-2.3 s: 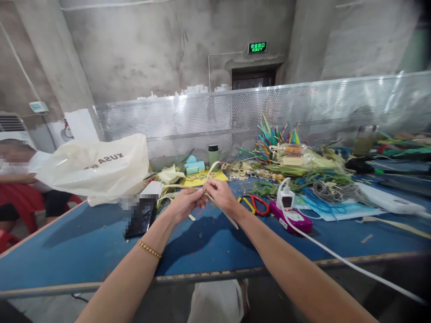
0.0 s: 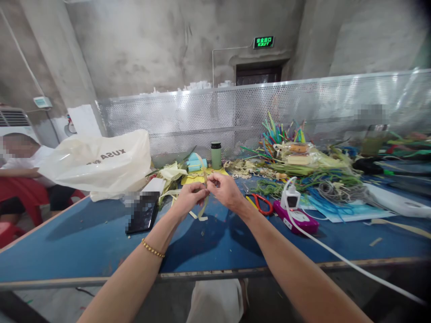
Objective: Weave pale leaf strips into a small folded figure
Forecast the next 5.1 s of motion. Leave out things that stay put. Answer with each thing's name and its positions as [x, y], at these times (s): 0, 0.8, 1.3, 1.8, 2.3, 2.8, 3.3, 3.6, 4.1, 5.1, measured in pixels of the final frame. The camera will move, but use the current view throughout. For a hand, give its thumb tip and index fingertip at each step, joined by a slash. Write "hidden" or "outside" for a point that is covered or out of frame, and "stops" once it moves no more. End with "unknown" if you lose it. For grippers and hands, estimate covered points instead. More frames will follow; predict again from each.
left hand: [210, 191]/[206, 197] [207, 193]/[207, 199] [210, 192]/[208, 195] [211, 191]/[206, 198] [206, 186]/[204, 192] [209, 189]/[207, 192] [205, 189]/[206, 188] [204, 190]/[207, 186] [204, 185]/[204, 185] [201, 180]/[201, 179]
right hand: [209, 183]/[207, 186] [214, 179]/[208, 180] [212, 176]/[209, 179] [208, 180]/[205, 179] [207, 184]/[204, 181] [206, 185]/[204, 188] [210, 186]/[207, 189] [210, 187]/[206, 190] [209, 188]/[204, 190] [208, 192]/[204, 190]

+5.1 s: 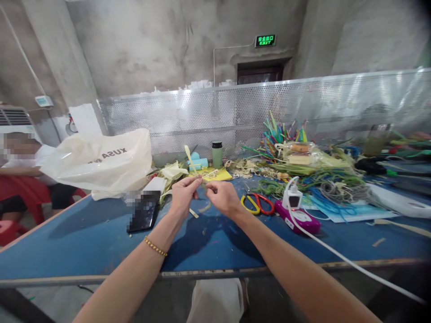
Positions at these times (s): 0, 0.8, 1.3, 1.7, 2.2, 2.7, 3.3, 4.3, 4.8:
woven pale leaf strip figure: [203, 183] [202, 184] [208, 184] [208, 185] [209, 184] [208, 185] [206, 187] [205, 192] [203, 192]
left hand: [202, 179]/[202, 178] [202, 181]/[202, 179] [209, 187]/[210, 186] [209, 187]/[209, 186] [210, 188]/[210, 186] [211, 190]/[209, 186] [208, 190]/[206, 190] stops
right hand: [209, 191]/[205, 190] [203, 191]/[201, 192] [212, 180]/[215, 182] [212, 184]/[215, 184] [212, 185]/[215, 185] [212, 183]/[214, 184] [214, 189]/[210, 193] [213, 199]/[210, 202] [213, 200]/[209, 203]

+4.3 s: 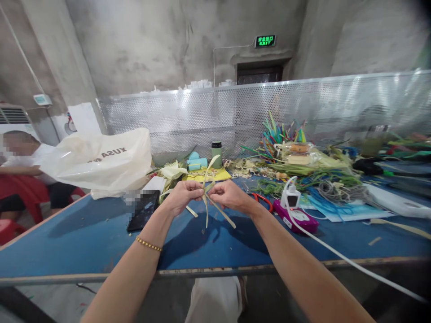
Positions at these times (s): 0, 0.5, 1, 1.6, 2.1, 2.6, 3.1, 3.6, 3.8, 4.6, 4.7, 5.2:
woven pale leaf strip figure: [205, 191] [203, 191] [203, 192] [205, 193] [205, 192] [205, 189] [206, 191] [205, 190] [204, 190] [186, 180] [186, 180] [203, 190]
left hand: [207, 192]/[205, 191] [205, 190]/[203, 189] [205, 190]/[202, 188] [207, 193]/[205, 192] [207, 193]/[205, 192] [207, 191]/[204, 189] [209, 193]/[206, 192] [207, 192]/[205, 195] [206, 190]/[204, 194] [188, 176]/[185, 182] [187, 176]/[184, 183] [204, 190]/[202, 195]
right hand: [213, 198]/[210, 201] [213, 199]/[209, 202] [211, 201]/[208, 204] [212, 201]/[209, 207] [207, 196]/[210, 201] [209, 195]/[210, 198] [208, 194]/[208, 198] [209, 193]/[210, 200] [211, 196]/[208, 199] [225, 193]/[222, 199] [228, 184]/[224, 187] [207, 194]/[205, 197]

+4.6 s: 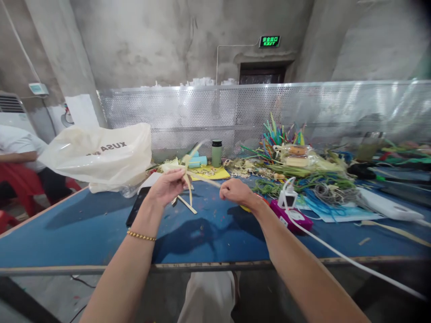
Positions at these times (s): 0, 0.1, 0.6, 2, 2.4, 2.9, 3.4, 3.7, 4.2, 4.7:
woven pale leaf strip figure: [186, 177] [186, 177] [203, 187] [203, 186] [195, 181] [189, 180] [196, 184] [200, 186] [199, 187] [198, 189]
left hand: [189, 173]/[186, 179] [188, 173]/[184, 179] [204, 187]/[201, 192] [205, 185]/[201, 190] [198, 179]/[193, 184] [191, 176]/[188, 181] [198, 182]/[194, 187] [202, 185]/[199, 189] stops
right hand: [224, 191]/[221, 197] [227, 182]/[223, 186] [206, 191]/[204, 195] [206, 188]/[205, 195] [217, 191]/[213, 197] [227, 187]/[223, 192] [227, 168]/[226, 165] [204, 189]/[202, 193] [208, 197]/[202, 187] [206, 198]/[198, 196]

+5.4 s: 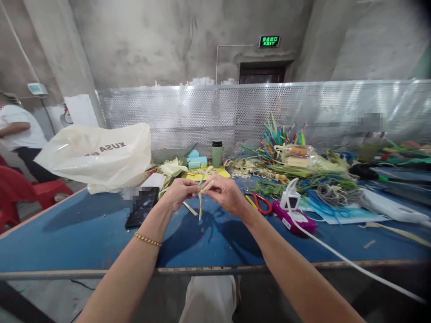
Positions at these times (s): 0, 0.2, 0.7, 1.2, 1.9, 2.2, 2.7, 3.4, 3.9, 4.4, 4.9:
left hand: [203, 190]/[200, 191] [205, 193]/[202, 193] [204, 189]/[201, 189] [208, 193]/[204, 194] [208, 193]/[206, 193] [207, 193]/[208, 192] [210, 192]/[208, 192] [208, 193]/[205, 194] [204, 188]/[200, 189] [209, 190]/[206, 191] [206, 179]/[207, 188]
right hand: [203, 193]/[205, 196] [201, 194]/[204, 195] [204, 191]/[206, 194] [205, 190]/[211, 192] [204, 186]/[210, 188] [205, 186]/[212, 188] [205, 186]/[212, 190] [203, 185]/[209, 192] [239, 161]/[235, 168] [206, 181]/[207, 185] [210, 176]/[212, 182]

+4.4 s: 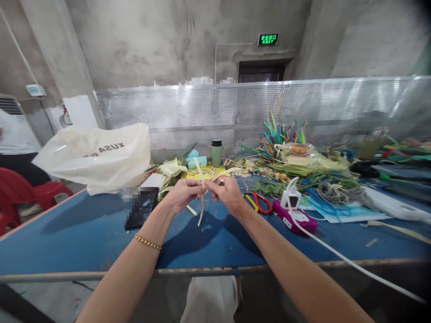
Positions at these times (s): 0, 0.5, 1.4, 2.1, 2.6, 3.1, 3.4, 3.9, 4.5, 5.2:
left hand: [208, 190]/[206, 191] [205, 179]/[207, 188] [201, 179]/[198, 183] [203, 183]/[198, 184] [201, 184]/[200, 185] [203, 186]/[201, 187] [209, 189]/[204, 194] stops
right hand: [205, 182]/[206, 185] [210, 176]/[212, 182] [214, 176]/[215, 175] [213, 178]/[208, 176] [218, 174]/[213, 174] [217, 176]/[214, 179] [213, 176]/[212, 182] [210, 184]/[212, 188] stops

